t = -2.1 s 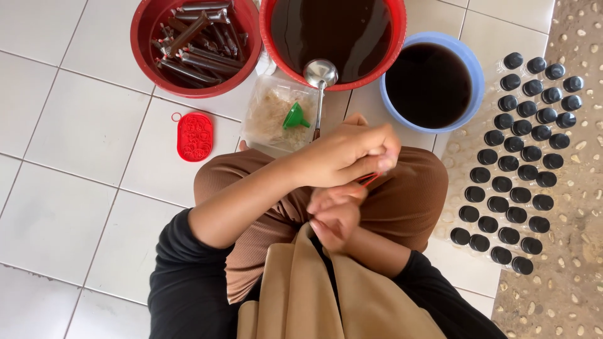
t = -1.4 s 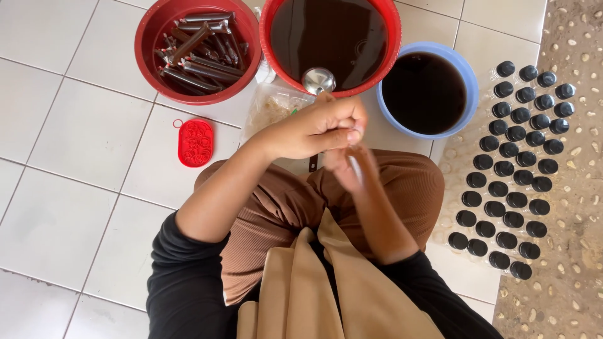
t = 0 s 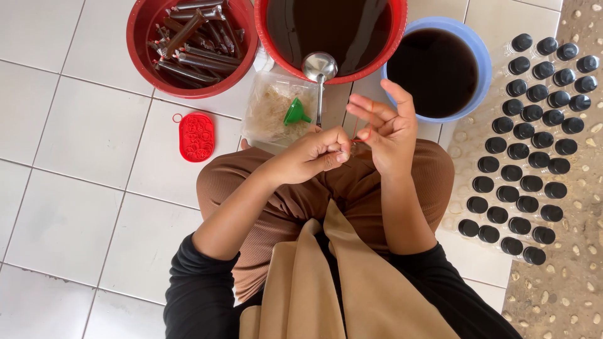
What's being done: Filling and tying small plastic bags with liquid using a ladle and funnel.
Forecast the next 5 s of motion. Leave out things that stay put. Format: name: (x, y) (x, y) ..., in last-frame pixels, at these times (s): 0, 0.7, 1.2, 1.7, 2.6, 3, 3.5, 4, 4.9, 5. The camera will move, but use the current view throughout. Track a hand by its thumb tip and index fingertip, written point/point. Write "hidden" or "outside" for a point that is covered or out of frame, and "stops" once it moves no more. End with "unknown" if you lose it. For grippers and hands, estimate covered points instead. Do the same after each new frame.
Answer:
liquid-filled plastic tube bag: (351, 148) (320, 186) (335, 181) (329, 172) (306, 152) (309, 164) (307, 154) (309, 161) (300, 175) (300, 172)
red rubber band: (355, 142) (338, 154) (336, 146) (329, 146) (303, 150) (309, 152) (308, 150) (308, 149) (308, 160) (308, 153)
left hand: (347, 158)/(344, 159) (350, 146)/(343, 145) (334, 142)/(333, 141) (321, 150)/(326, 150) (296, 150)/(277, 162) (286, 126)/(291, 142) (309, 131)/(303, 112) (317, 157)/(314, 147) (319, 166)/(315, 160) (317, 153)/(314, 150)
right hand: (358, 132)/(387, 82) (332, 164)/(347, 107) (331, 155)/(341, 107) (318, 163)/(319, 109) (319, 144)/(313, 150) (315, 151)/(313, 155) (312, 150)/(310, 152) (310, 147)/(320, 152) (309, 154)/(312, 155) (310, 142)/(310, 147)

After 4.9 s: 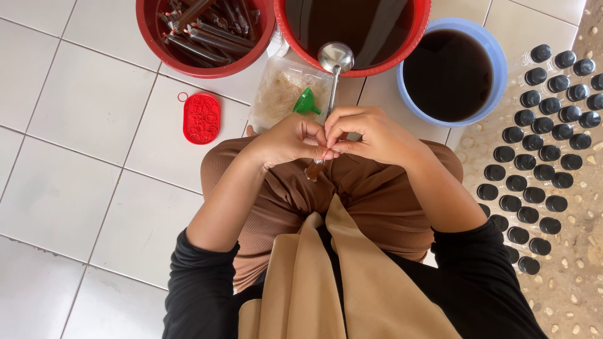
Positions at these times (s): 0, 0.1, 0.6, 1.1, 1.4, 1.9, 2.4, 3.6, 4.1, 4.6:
liquid-filled plastic tube bag: (316, 169) (316, 166) (329, 147) (335, 142) (334, 141) (331, 135) (333, 142) (314, 149) (325, 137) (326, 135)
red rubber band: (325, 154) (326, 147) (344, 119) (356, 108) (358, 108) (351, 106) (328, 136) (312, 129) (316, 126) (317, 125)
left hand: (335, 162)/(330, 155) (334, 148)/(331, 144) (333, 111)/(335, 114) (342, 119)/(341, 122) (344, 128)/(345, 126) (338, 131)/(319, 119) (336, 119)/(336, 127) (316, 127)/(319, 114) (325, 135)/(329, 113) (329, 136)/(324, 116)
right hand: (328, 148)/(330, 149) (330, 136)/(329, 141) (362, 117)/(362, 117) (359, 114)/(367, 86) (346, 114)/(374, 79) (336, 125)/(394, 63) (327, 136)/(368, 59) (317, 151)/(326, 119) (318, 146)/(322, 122) (322, 141)/(331, 117)

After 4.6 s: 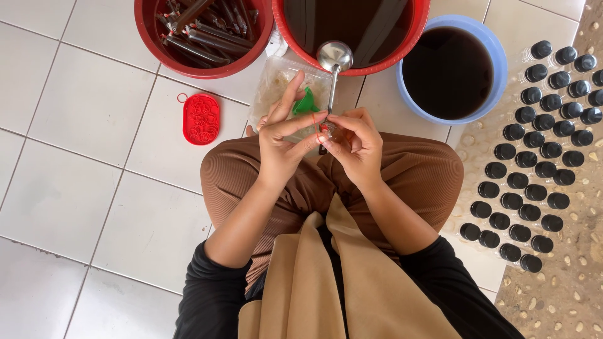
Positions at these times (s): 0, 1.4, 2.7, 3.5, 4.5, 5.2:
liquid-filled plastic tube bag: (327, 133) (314, 151) (327, 143) (338, 147) (325, 137) (293, 120)
red rubber band: (318, 122) (310, 139) (331, 132) (345, 126) (333, 130) (275, 87)
left hand: (330, 134)/(325, 114) (321, 144)/(320, 138) (325, 131)/(326, 135) (337, 143)/(336, 144) (342, 144)/(324, 121) (283, 92)/(270, 88)
right hand: (323, 139)/(331, 115) (321, 140)/(311, 138) (335, 124)/(340, 127) (348, 127)/(372, 92) (329, 137)/(356, 71) (292, 138)/(288, 127)

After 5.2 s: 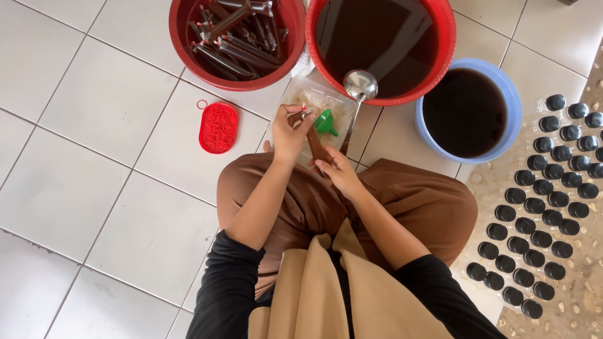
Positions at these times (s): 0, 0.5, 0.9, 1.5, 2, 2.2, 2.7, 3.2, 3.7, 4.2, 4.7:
liquid-filled plastic tube bag: (315, 141) (308, 90) (241, 44) (253, 44) stops
red rubber band: (304, 109) (290, 60) (204, 54) hidden hidden hidden hidden hidden hidden hidden hidden
green plastic funnel: (325, 122) (325, 122) (322, 123) (322, 122) (340, 113) (349, 102) (354, 97) (357, 87) (355, 83) (360, 81) (364, 81)
empty clear plastic bag: hidden hidden hidden hidden hidden hidden (314, 116) (326, 108) (330, 107) (334, 105) (338, 105)
left hand: (313, 116)/(301, 110) (316, 127)/(305, 114) (311, 122)/(302, 110) (304, 142)/(303, 137) (308, 126)/(311, 117) (309, 124)/(311, 126) (315, 114)/(314, 115) (325, 106)/(319, 109) (334, 107)/(329, 97) (340, 110)/(333, 95) (342, 110)/(333, 91)
right hand: (314, 160)/(311, 148) (299, 106)/(305, 96) (273, 54)/(267, 34) (332, 144)/(321, 124) (353, 128)/(349, 125) (357, 120)/(355, 114) (363, 115)/(362, 109) (369, 104)/(368, 101) (365, 98)/(364, 96) (372, 94)/(371, 94) (377, 93)/(375, 93)

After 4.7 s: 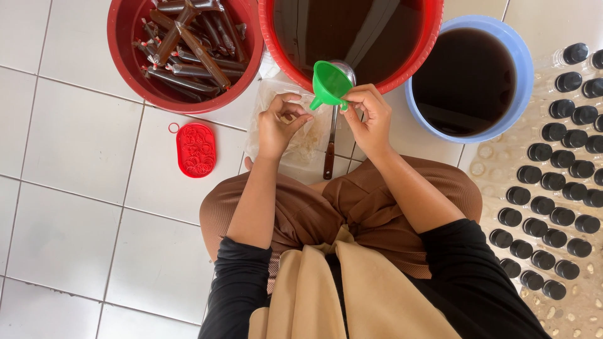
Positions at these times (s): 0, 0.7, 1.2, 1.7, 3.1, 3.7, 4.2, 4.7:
green plastic funnel: (330, 85) (335, 82) (333, 85) (327, 90) (315, 106) (276, 98) (272, 94) (285, 96)
metal ladle with brown handle: (334, 117) (334, 117) (334, 117) (334, 117) (334, 117) (333, 115) (337, 104) (371, 72)
empty clear plastic bag: (307, 115) (311, 113) (310, 115) (310, 119) (305, 139) hidden hidden hidden
left hand: (313, 119)/(298, 100) (311, 113)/(311, 93) (311, 115)/(307, 95) (316, 117)/(305, 96) (307, 112)/(301, 113) (288, 98)/(249, 83) (289, 97)/(247, 82) (294, 102)/(276, 91)
right hand: (344, 102)/(343, 102) (353, 94)/(351, 93) (347, 99)/(346, 99) (342, 109)/(342, 106) (311, 132)/(308, 129) (328, 166)/(320, 150) (346, 141)/(329, 126) (378, 73)/(387, 70)

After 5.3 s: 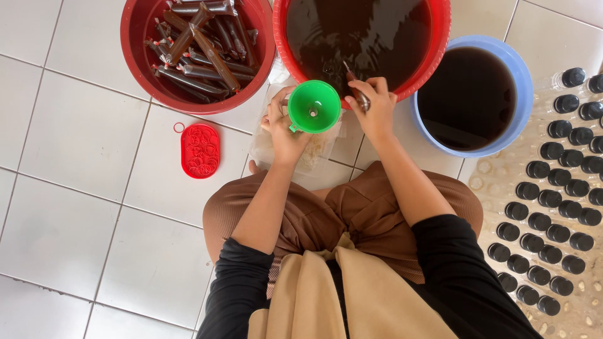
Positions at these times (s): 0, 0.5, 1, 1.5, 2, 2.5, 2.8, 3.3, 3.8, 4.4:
metal ladle with brown handle: (348, 71) (375, 48) (407, 65) (387, 93) (340, 73) (375, 43) (396, 60) (395, 95) (347, 80) (391, 65)
left hand: (319, 114)/(311, 111) (318, 115)/(311, 112) (310, 126)/(302, 133) (319, 116)/(312, 113) (320, 117)/(311, 114) (317, 117)/(310, 112) (312, 126)/(297, 135) (319, 118)/(312, 113) (318, 117)/(311, 113) (312, 126)/(302, 134)
right hand: (348, 97)/(352, 85) (369, 84)/(374, 70) (406, 79)/(409, 67) (384, 103)/(388, 93) (340, 102)/(340, 88) (369, 80)/(372, 64) (394, 75)/(397, 60) (389, 105)/(393, 95) (344, 98)/(343, 81) (387, 78)/(393, 61)

